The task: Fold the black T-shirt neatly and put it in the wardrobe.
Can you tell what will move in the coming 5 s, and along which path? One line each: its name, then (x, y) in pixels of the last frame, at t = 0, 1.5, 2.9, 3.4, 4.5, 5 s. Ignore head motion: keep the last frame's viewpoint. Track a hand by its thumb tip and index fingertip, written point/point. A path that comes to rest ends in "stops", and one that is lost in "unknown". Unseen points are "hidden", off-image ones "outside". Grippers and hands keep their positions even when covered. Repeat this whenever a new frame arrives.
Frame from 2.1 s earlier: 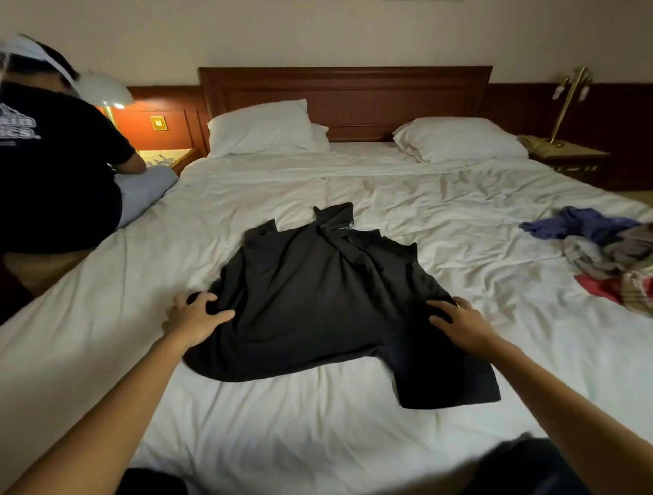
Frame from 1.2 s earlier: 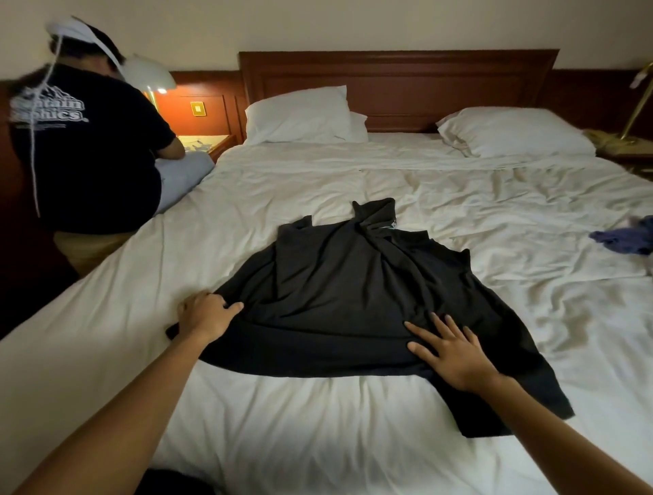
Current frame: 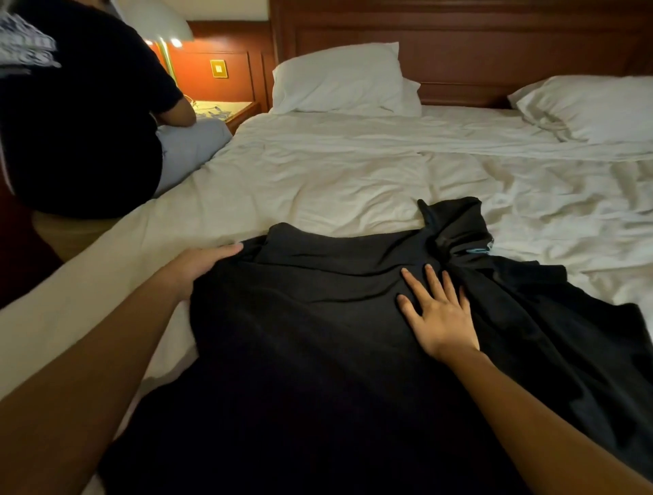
black polo T-shirt: (357, 357) (472, 363) (556, 485) (533, 481) (503, 447) (501, 454)
left hand: (245, 249)/(238, 265) (468, 308)/(439, 275) outside/(464, 429) outside/(458, 441) (273, 426)/(251, 375) (112, 436)/(115, 377)
right hand: (401, 298)/(407, 268) outside outside outside outside/(498, 487) outside/(472, 458)

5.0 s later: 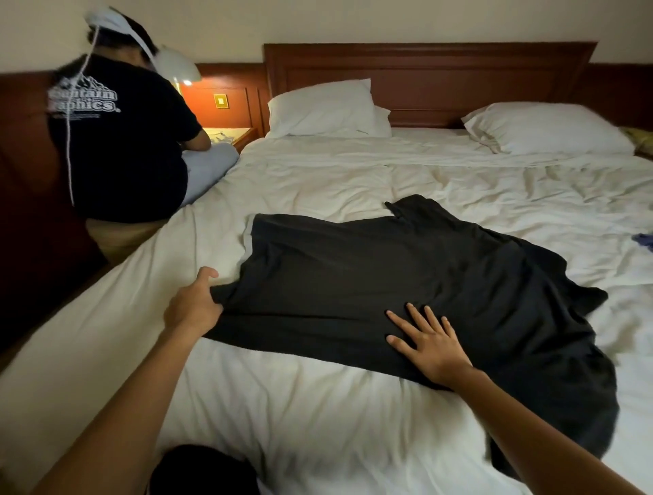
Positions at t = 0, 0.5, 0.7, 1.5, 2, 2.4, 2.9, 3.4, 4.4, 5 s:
black polo T-shirt: (403, 296) (402, 297) (402, 296) (390, 280) (384, 274) (381, 273) (381, 272) (382, 268) (401, 299) (407, 310)
left hand: (216, 305)/(214, 278) (255, 305)/(242, 285) (227, 309)/(231, 290) (381, 233)/(369, 218) (381, 228)/(369, 210) (380, 228)/(369, 211) (379, 227)/(369, 211) (379, 226)/(368, 211) (340, 308)/(327, 285) (316, 378)/(329, 353)
right hand: (393, 338)/(393, 306) (395, 341)/(395, 310) (399, 336)/(398, 309) (426, 220)/(432, 208) (445, 198)/(442, 194) (434, 196)/(426, 195) (414, 212)/(404, 207) (411, 208)/(416, 199) (474, 322)/(476, 300) (522, 396)/(493, 377)

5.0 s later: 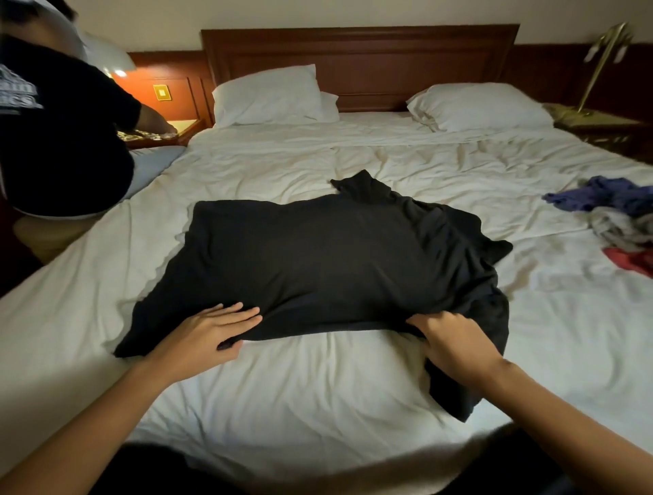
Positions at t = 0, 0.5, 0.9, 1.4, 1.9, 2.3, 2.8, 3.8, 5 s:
black polo T-shirt: (326, 270) (331, 252) (331, 243) (324, 242) (329, 240) (327, 243) (334, 272) (323, 268) (346, 281)
left hand: (242, 340)/(258, 318) (214, 298)/(215, 299) (239, 256)/(223, 262) (180, 268)/(188, 268) (193, 270)/(173, 274) (172, 281)/(166, 279) (193, 272)/(170, 257) (221, 274)/(214, 275) (339, 246)/(326, 229)
right hand: (427, 333)/(406, 321) (443, 327)/(443, 311) (427, 237)/(422, 233) (406, 242)/(427, 239) (430, 255)/(441, 246) (452, 264)/(460, 258) (445, 255)/(466, 261) (415, 268)/(415, 273) (479, 242)/(489, 244)

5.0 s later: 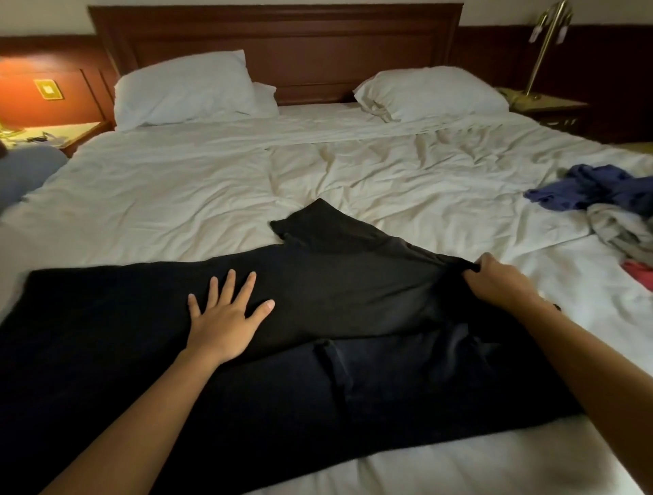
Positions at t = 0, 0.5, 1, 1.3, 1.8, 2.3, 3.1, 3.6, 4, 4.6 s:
black polo T-shirt: (286, 352) (297, 348) (253, 354) (235, 356) (256, 384) (235, 396) (248, 388) (254, 384) stops
left hand: (269, 300)/(251, 271) (267, 286)/(249, 258) (187, 288)/(178, 275) (156, 303)/(143, 289) (53, 366)/(66, 361) outside (60, 336)/(58, 337) (118, 354)/(128, 316) (96, 342)/(92, 345) (75, 361)/(63, 329)
right hand: (465, 270)/(479, 271) (427, 245)/(432, 245) (278, 277)/(276, 260) (287, 287)/(276, 263) (429, 286)/(422, 287) (421, 364)/(423, 322) (379, 325)/(379, 325) (342, 296)/(341, 262) (336, 302)/(332, 282) (401, 314)/(372, 306)

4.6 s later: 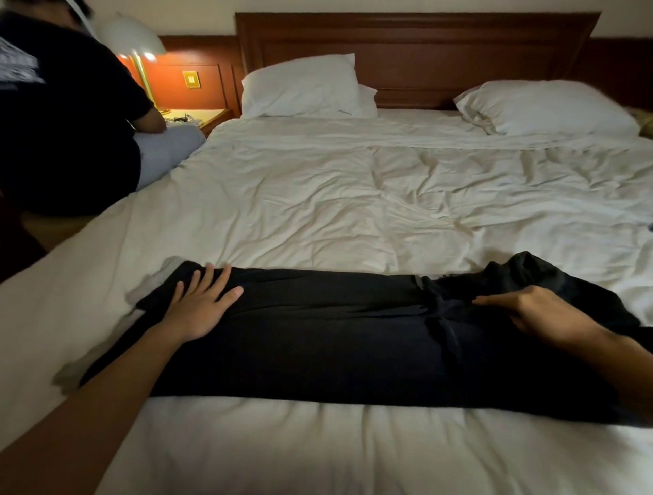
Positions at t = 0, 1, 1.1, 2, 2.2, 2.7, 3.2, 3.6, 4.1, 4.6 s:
black polo T-shirt: (362, 337) (380, 337) (383, 337) (471, 336) (472, 339) (470, 346) (464, 350) (453, 343) (451, 339) (435, 338)
left hand: (237, 289)/(227, 264) (186, 295)/(185, 283) (179, 292)/(181, 282) (345, 330)/(336, 294) (341, 327)/(334, 294) (338, 315)/(333, 287) (335, 308)/(330, 282) (342, 306)/(332, 282) stops
right hand: (506, 311)/(476, 299) (284, 315)/(300, 287) (279, 327)/(290, 296) (403, 340)/(407, 307) (382, 330)/(384, 296) (373, 327)/(411, 305) (413, 303)/(410, 306) (563, 318)/(594, 311) (573, 314)/(594, 306) (512, 306)/(536, 283)

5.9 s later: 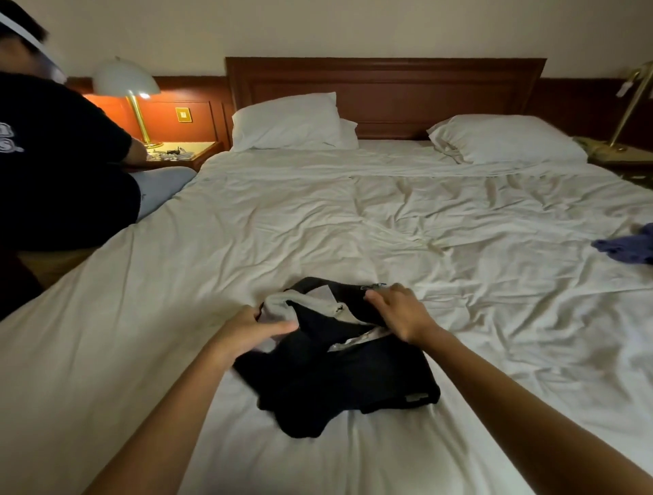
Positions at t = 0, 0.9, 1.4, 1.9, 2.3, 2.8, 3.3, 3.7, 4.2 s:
black polo T-shirt: (337, 362) (361, 368) (355, 385) (359, 382) (371, 390) (367, 398) (359, 396) (364, 399) (355, 392)
left hand: (299, 325)/(278, 319) (326, 336)/(284, 315) (292, 369)/(276, 330) (300, 322)/(297, 324) (317, 310)/(300, 299) (338, 318)/(334, 320) (312, 304)/(314, 319) (362, 310)/(318, 286) (314, 295)/(320, 297)
right hand: (368, 294)/(367, 301) (436, 335)/(443, 318) (445, 446)/(449, 398) (409, 349)/(426, 330) (436, 323)/(447, 307) (389, 336)/(404, 309) (394, 336)/(404, 309) (394, 335)/(404, 309) (400, 333)/(407, 309)

